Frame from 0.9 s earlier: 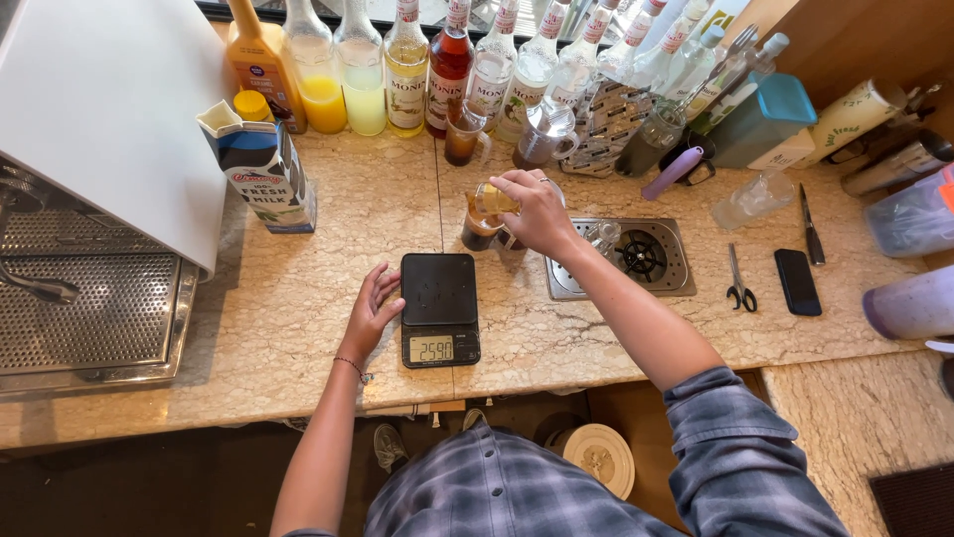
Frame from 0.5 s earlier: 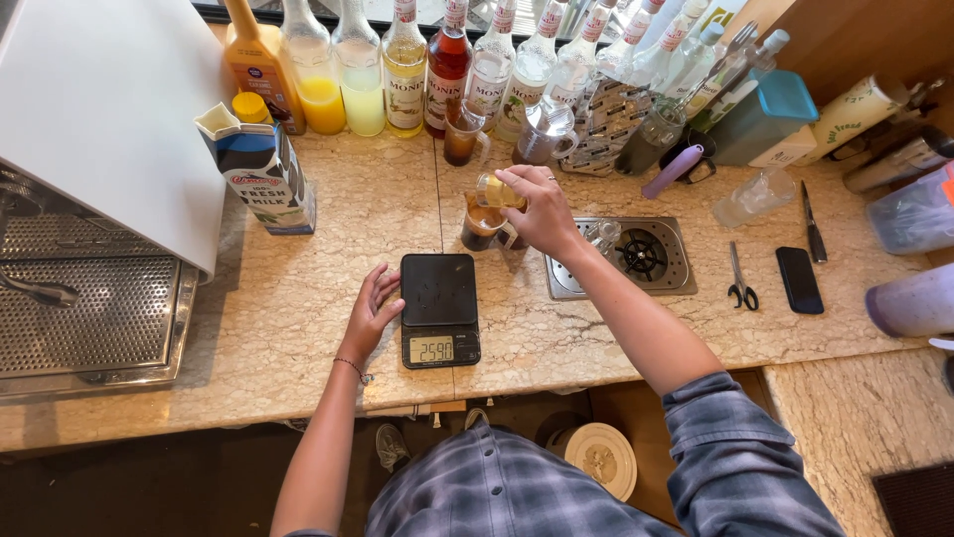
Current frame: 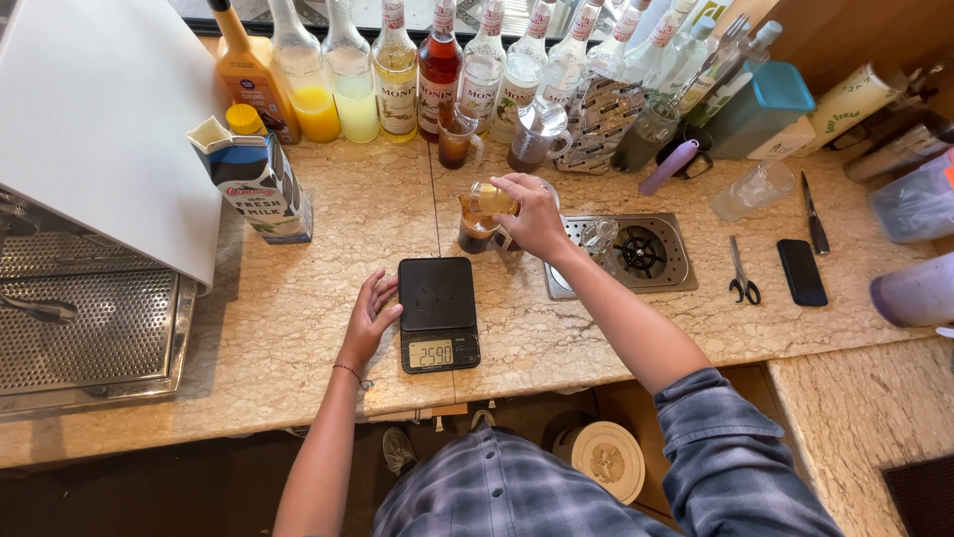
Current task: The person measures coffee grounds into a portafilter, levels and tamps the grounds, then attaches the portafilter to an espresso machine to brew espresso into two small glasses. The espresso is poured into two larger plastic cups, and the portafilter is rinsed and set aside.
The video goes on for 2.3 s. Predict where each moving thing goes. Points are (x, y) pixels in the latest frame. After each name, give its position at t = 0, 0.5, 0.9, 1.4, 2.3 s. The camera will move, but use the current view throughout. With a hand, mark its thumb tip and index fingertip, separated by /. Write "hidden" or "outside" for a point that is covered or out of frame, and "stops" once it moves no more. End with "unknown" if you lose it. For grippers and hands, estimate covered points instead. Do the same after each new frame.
small espresso shot glass: (496, 200) (512, 181) (662, 201) (647, 242) (656, 245)
right hand: (497, 222)/(492, 182) (522, 186)/(532, 173) (672, 206)/(678, 191) (639, 248)/(653, 226) (651, 250)/(660, 236)

